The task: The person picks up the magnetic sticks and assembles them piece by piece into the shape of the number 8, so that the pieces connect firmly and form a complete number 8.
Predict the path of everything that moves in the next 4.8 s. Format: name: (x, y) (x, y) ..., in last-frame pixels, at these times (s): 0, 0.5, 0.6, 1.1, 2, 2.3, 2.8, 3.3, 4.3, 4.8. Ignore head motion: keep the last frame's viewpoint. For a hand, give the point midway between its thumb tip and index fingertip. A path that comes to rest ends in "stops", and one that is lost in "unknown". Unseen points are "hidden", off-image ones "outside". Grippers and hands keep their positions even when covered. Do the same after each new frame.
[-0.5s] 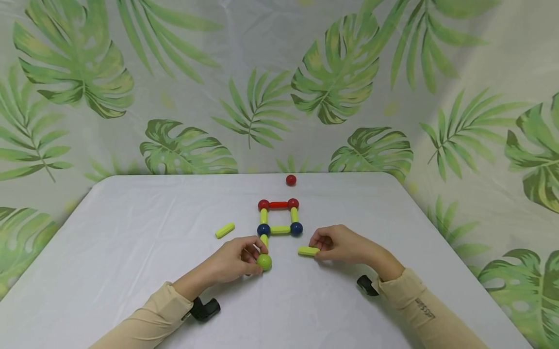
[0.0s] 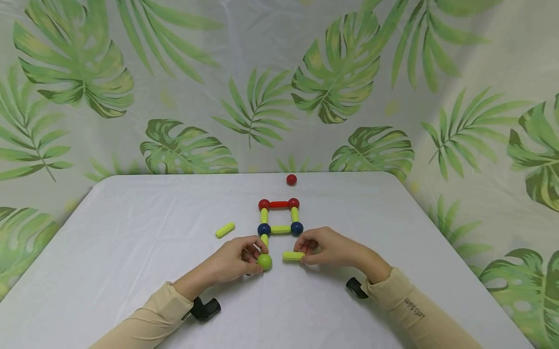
lime green magnetic stick: (293, 256) (286, 260) stops
right hand: (303, 257) (296, 260) (295, 261) (294, 260) (296, 239) (299, 215) (298, 187) (296, 178) (292, 178) (297, 183)

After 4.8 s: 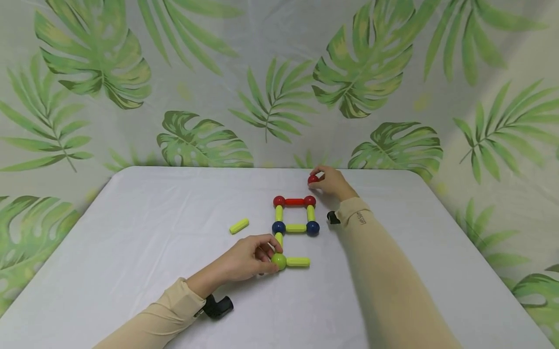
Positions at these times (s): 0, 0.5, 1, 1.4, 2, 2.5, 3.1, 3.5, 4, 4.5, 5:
red magnetic ball: (313, 181) (324, 187) (327, 199) (330, 209) (331, 229) (325, 249) (320, 259) (318, 261) stops
right hand: (313, 181) (323, 186) (326, 199) (330, 211) (331, 230) (326, 251) (321, 261) (320, 262) (320, 262) (313, 235) (279, 216)

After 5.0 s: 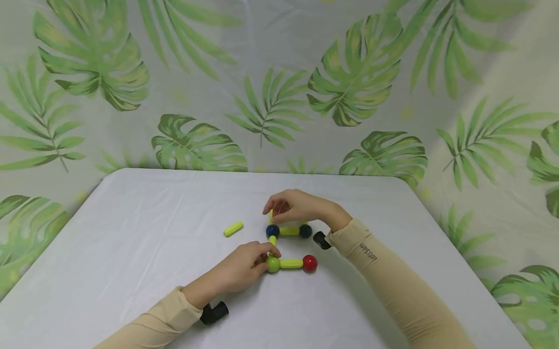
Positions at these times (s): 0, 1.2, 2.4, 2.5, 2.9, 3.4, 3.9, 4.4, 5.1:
lime green magnetic stick: (233, 229) (233, 229) (233, 227) (233, 227) (233, 228) (238, 229) (248, 222) (259, 216) (282, 209)
right hand: (273, 218) (241, 222) (241, 227) (241, 227) (239, 229) (244, 230) (254, 224) (266, 219) (288, 213)

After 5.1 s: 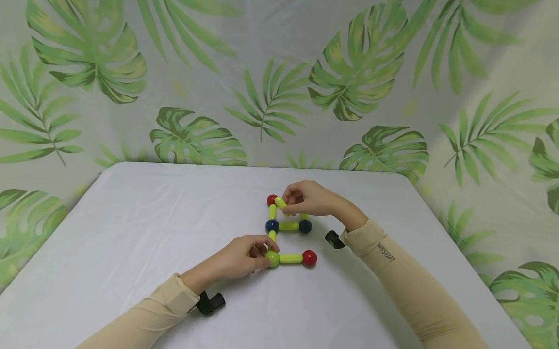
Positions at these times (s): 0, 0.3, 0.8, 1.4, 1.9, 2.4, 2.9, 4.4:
lime green magnetic stick: (282, 205) (292, 205) (302, 207) (316, 220) (313, 234) (311, 241) stops
right hand: (288, 209) (297, 209) (306, 210) (319, 221) (317, 236) (315, 242) stops

